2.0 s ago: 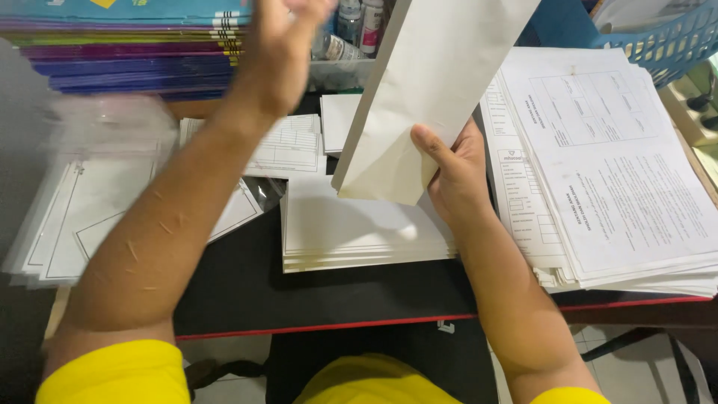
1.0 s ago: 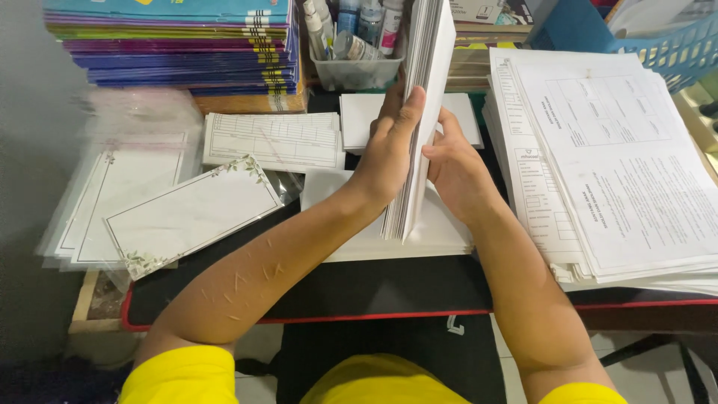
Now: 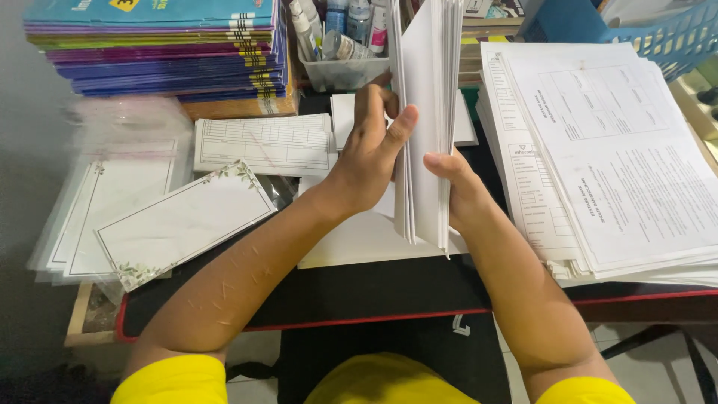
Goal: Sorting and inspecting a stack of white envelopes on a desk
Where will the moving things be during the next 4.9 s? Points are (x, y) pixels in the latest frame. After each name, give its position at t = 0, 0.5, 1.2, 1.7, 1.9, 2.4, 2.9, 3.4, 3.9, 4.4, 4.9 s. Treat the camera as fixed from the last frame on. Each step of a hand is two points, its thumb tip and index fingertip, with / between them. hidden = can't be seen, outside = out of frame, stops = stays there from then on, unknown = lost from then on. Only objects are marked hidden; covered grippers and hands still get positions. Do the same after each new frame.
left hand: (410, 108)/(396, 121) (413, 109)/(405, 130) (419, 129)/(401, 119) (418, 127)/(408, 126) (401, 126)/(412, 108) (420, 132)/(412, 114) (422, 132)/(408, 133) (421, 131)/(416, 130) (400, 134)/(413, 133) (402, 133)/(410, 91) (420, 137)/(405, 134)
right hand: (426, 157)/(394, 139) (428, 159)/(400, 140) (428, 167)/(403, 146) (424, 165)/(399, 136) (422, 162)/(392, 131) (420, 162)/(393, 132) (419, 163)/(393, 124) (419, 161)/(397, 129) (420, 160)/(396, 133) (418, 162)/(387, 133) (418, 164)/(395, 126)

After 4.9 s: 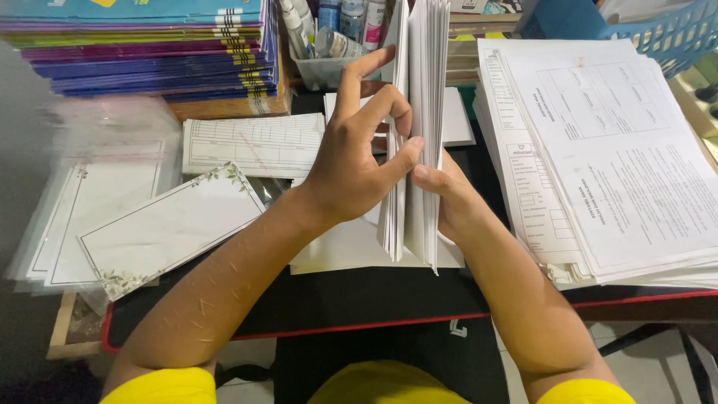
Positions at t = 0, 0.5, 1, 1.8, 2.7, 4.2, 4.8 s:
stack of white envelopes: (416, 129) (417, 130) (416, 131) (413, 131) (414, 132) (405, 136) (400, 138)
left hand: (417, 141)/(401, 138) (423, 135)/(403, 139) (408, 141)/(406, 124) (411, 143)/(396, 135) (396, 147)/(404, 87) (416, 139)/(401, 119) (405, 113)/(385, 128)
right hand: (415, 169)/(391, 129) (414, 170)/(390, 124) (414, 170)/(389, 129) (414, 171)/(393, 128) (416, 173)/(389, 131) (408, 181)/(387, 129) (407, 189)/(388, 120)

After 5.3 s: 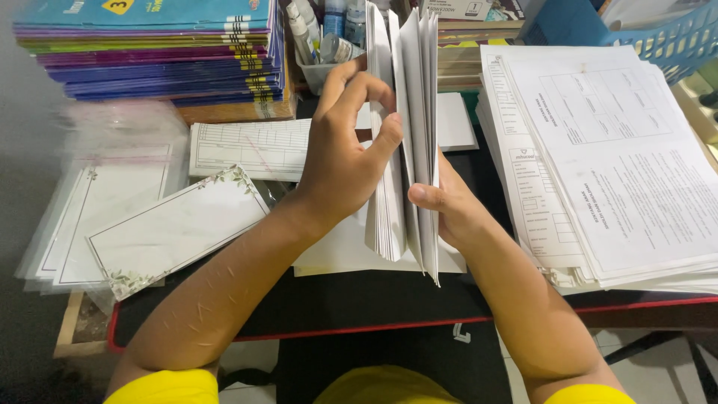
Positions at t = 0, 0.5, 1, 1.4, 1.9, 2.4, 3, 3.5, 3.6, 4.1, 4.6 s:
stack of white envelopes: (404, 140) (412, 141) (415, 139) (431, 133) (437, 128) (435, 131) (437, 127) (438, 126) (438, 126) (430, 124) (434, 129)
left hand: (392, 118)/(386, 116) (433, 142)/(394, 132) (427, 152)/(401, 126) (434, 180)/(427, 149) (440, 202)/(444, 147) (441, 205)/(442, 150) (454, 215)/(420, 174) (420, 201)/(429, 162) (421, 193)/(417, 164) (409, 191)/(422, 170) (453, 219)/(422, 194)
right hand: (412, 188)/(397, 123) (420, 176)/(388, 143) (426, 166)/(394, 176) (437, 154)/(405, 132) (449, 136)/(408, 122) (443, 144)/(405, 119) (449, 142)/(415, 151) (455, 142)/(411, 123) (455, 142)/(410, 138) (447, 142)/(429, 167) (446, 143)/(444, 185)

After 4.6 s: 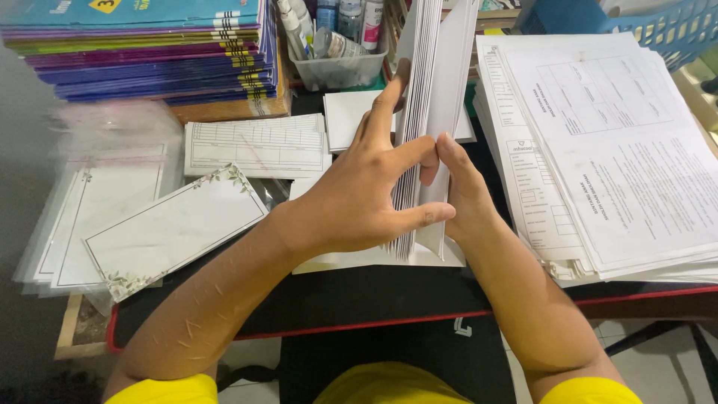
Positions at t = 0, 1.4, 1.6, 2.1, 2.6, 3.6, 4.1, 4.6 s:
stack of white envelopes: (430, 121) (425, 124) (423, 124) (424, 122) (422, 121) (421, 113) (457, 81) (385, 190)
left hand: (450, 212)/(419, 188) (442, 205)/(415, 168) (437, 201)/(412, 166) (411, 200)/(407, 168) (415, 176)/(415, 149) (418, 166)/(401, 173) (388, 159)/(378, 69) (324, 191)/(354, 161)
right hand: (443, 136)/(442, 178) (439, 133)/(415, 154) (437, 135)/(398, 116) (441, 136)/(400, 136) (429, 133)/(404, 111) (451, 118)/(394, 93) (445, 130)/(449, 88) (440, 155)/(496, 83)

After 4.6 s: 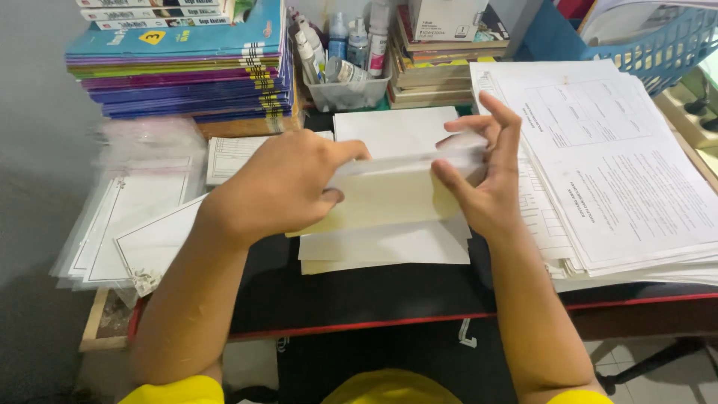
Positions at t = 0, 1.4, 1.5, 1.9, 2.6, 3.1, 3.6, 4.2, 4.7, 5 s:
stack of white envelopes: (387, 193) (382, 201) (387, 192) (379, 89) (396, 127) (394, 126) (394, 126) (406, 122) (388, 123) (388, 123)
left hand: (333, 193)/(360, 168) (324, 217)/(327, 200) (328, 201)/(322, 172) (319, 110)/(309, 98) (353, 127)/(329, 130) (373, 228)/(352, 185) (340, 102)/(313, 98) (353, 95)/(357, 107) (374, 231)/(364, 182) (368, 244)/(364, 182)
right hand: (435, 161)/(481, 99) (435, 212)/(463, 163) (440, 208)/(474, 157) (479, 184)/(512, 150) (440, 196)/(453, 168) (430, 206)/(453, 175) (439, 199)/(459, 165) (438, 198)/(458, 166) (435, 214)/(457, 170) (432, 215)/(455, 170)

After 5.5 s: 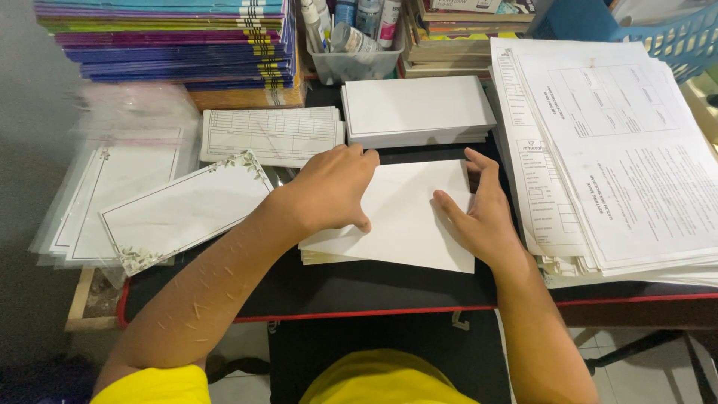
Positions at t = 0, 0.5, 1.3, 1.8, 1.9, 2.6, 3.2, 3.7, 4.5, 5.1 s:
stack of white envelopes: (388, 214) (392, 153) (380, 125) (395, 117) (404, 120) (386, 135) (395, 144) (396, 139) (400, 133) (421, 116)
left hand: (364, 233)/(365, 173) (361, 200)/(356, 147) (376, 132)/(374, 91) (384, 161)/(327, 101) (385, 162)/(341, 103) (393, 170)/(401, 102) (399, 173)/(372, 102) (391, 156)/(377, 147) (374, 143)/(368, 167) (416, 124)/(409, 128)
right hand: (438, 196)/(469, 153) (491, 179)/(488, 136) (403, 155)/(427, 87) (399, 170)/(427, 124) (402, 167)/(426, 132) (364, 206)/(425, 91) (386, 197)/(374, 115) (395, 182)/(381, 118) (400, 160)/(389, 110) (432, 150)/(410, 101)

